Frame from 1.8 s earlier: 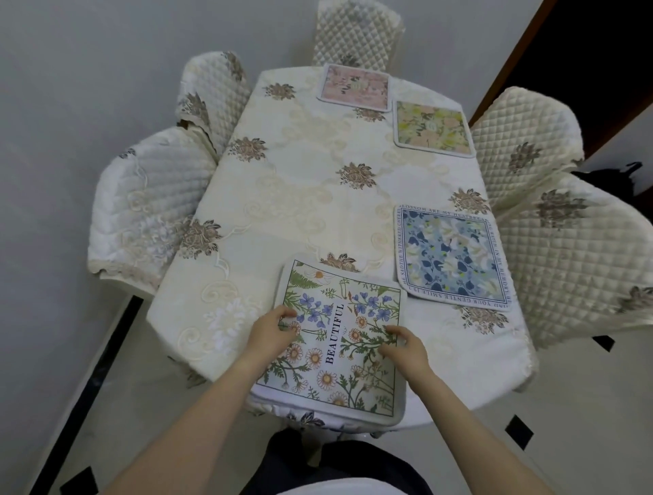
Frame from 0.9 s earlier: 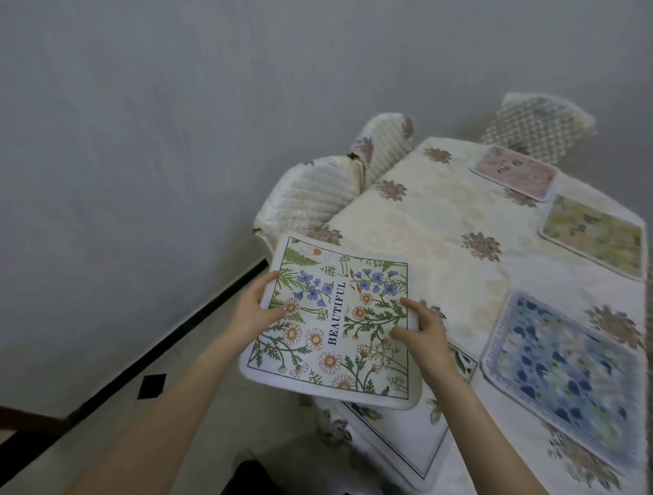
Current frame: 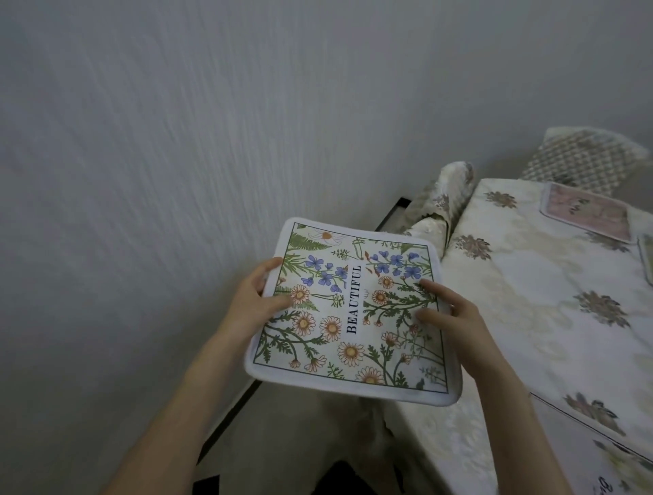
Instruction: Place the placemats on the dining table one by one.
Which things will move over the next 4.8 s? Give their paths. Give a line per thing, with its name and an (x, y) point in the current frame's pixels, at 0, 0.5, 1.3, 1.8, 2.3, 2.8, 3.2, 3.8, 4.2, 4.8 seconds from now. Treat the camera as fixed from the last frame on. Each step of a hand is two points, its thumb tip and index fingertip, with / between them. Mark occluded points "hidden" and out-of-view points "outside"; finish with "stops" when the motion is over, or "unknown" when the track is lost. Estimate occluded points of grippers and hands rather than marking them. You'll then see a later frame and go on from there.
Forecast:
wildflower placemat with BEAUTIFUL print: (354, 306) (352, 233) (393, 215) (439, 202) (465, 200) (489, 190) (513, 202) (507, 230) (504, 239) (502, 240)
left hand: (295, 301)/(284, 260) (305, 217)/(302, 189) (368, 179)/(377, 166) (416, 167)/(427, 158) (454, 164)/(469, 158) (482, 158)/(498, 153) (511, 168)/(528, 165) (511, 199)/(526, 200) (505, 203)/(511, 209) (536, 221)/(553, 227)
right hand: (416, 314)/(418, 281) (393, 234)/(407, 212) (417, 220)/(441, 210) (461, 207)/(487, 200) (475, 201)/(502, 202) (496, 188)/(521, 188) (515, 199)/(541, 205) (508, 226)/(528, 237) (502, 234)/(516, 242) (538, 227)/(554, 235)

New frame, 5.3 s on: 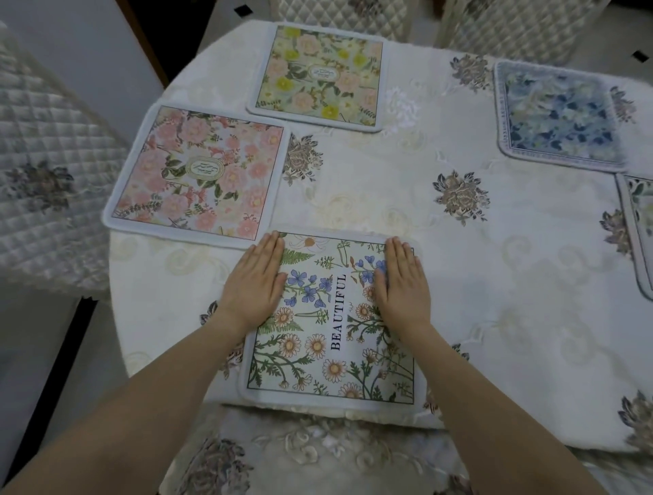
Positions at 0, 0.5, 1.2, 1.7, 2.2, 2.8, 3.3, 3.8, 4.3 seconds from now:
wildflower placemat with BEAUTIFUL print: (337, 314) (339, 312) (339, 307) (344, 302) stops
left hand: (284, 270)/(277, 239) (323, 342)/(318, 307) (290, 334)/(285, 301) outside/(366, 417) outside/(446, 416) outside/(585, 436) outside outside outside
right hand: (381, 270)/(392, 242) (327, 335)/(335, 304) (396, 343)/(394, 305) (528, 494)/(511, 415) outside outside outside outside outside

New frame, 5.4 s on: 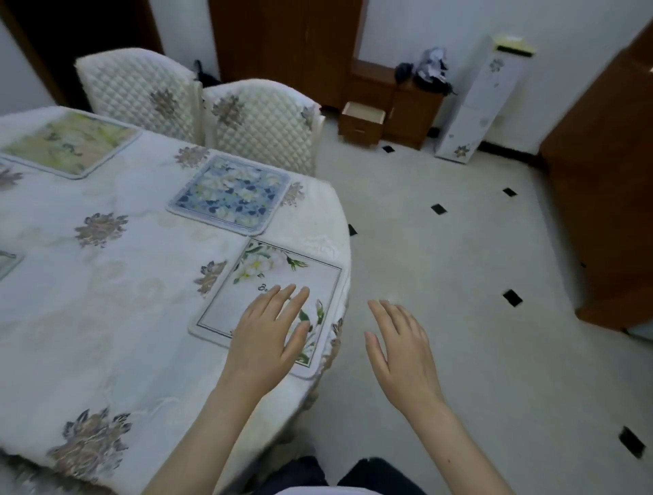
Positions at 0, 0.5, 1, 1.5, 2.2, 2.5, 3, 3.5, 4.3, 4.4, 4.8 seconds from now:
white rose placemat with cursive lettering: (271, 300) (271, 300) (285, 296) (283, 297) (196, 327) (138, 359) (140, 364) (133, 364) (142, 366) stops
left hand: (303, 319)/(304, 292) (260, 284)/(245, 271) (262, 320)/(234, 320) (278, 336)/(249, 328) (176, 385)/(134, 375) (104, 427)/(60, 414) (120, 401)/(87, 397) (99, 367)/(72, 363) (56, 394)/(16, 399) (57, 394)/(16, 399) (153, 382)/(122, 375)
right hand: (371, 331)/(372, 304) (300, 250)/(287, 237) (294, 256)/(283, 252) (305, 259)/(287, 251) (231, 284)/(203, 270) (175, 311)/(147, 297) (166, 334)/(143, 319) (111, 344)/(95, 331) (111, 324)/(97, 303) (111, 325)/(97, 304) (141, 377)/(121, 361)

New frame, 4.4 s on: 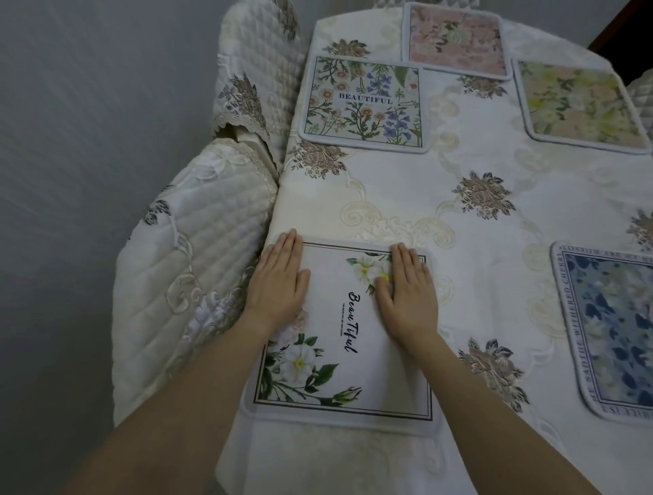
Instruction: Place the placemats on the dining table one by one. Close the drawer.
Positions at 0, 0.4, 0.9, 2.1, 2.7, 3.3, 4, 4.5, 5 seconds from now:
white rose placemat with cursive lettering: (348, 326) (346, 327) (347, 327) (364, 359) (364, 359) hidden hidden hidden hidden
left hand: (304, 268)/(294, 236) (335, 356)/(334, 316) (301, 355)/(296, 314) outside outside outside outside outside outside
right hand: (381, 277)/(397, 247) (337, 347)/(347, 310) (376, 361)/(386, 324) outside unknown

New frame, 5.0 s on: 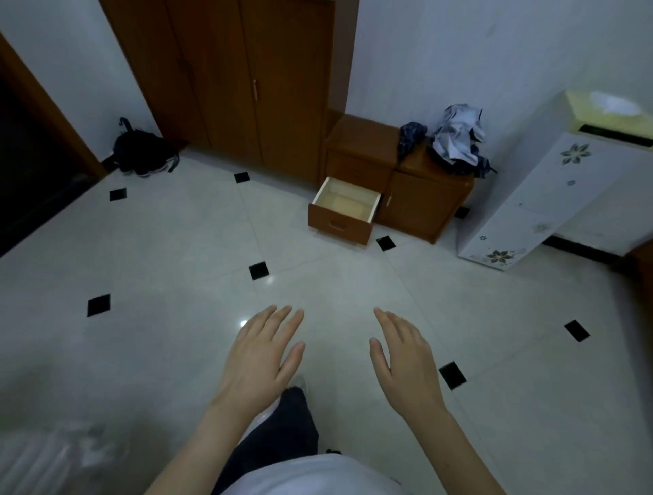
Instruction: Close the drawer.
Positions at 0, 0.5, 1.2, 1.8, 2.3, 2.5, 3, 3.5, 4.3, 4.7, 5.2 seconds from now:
left hand: (299, 340)/(297, 317) (311, 172)/(310, 170) (342, 103)/(340, 103) (331, 126)/(333, 124) (330, 178)/(330, 172) (330, 196)/(331, 188) (329, 218)/(333, 211) (330, 216)/(327, 215) (338, 200)/(336, 198) (341, 186)/(341, 169) (340, 188)/(339, 168)
right hand: (374, 338)/(376, 311) (373, 182)/(378, 175) (379, 109)/(381, 109) (356, 130)/(364, 128) (346, 179)/(352, 175) (342, 196)/(346, 192) (333, 219)/(335, 212) (337, 220)/(338, 216) (343, 202)/(344, 199) (344, 201)/(354, 186) (346, 199)/(363, 184)

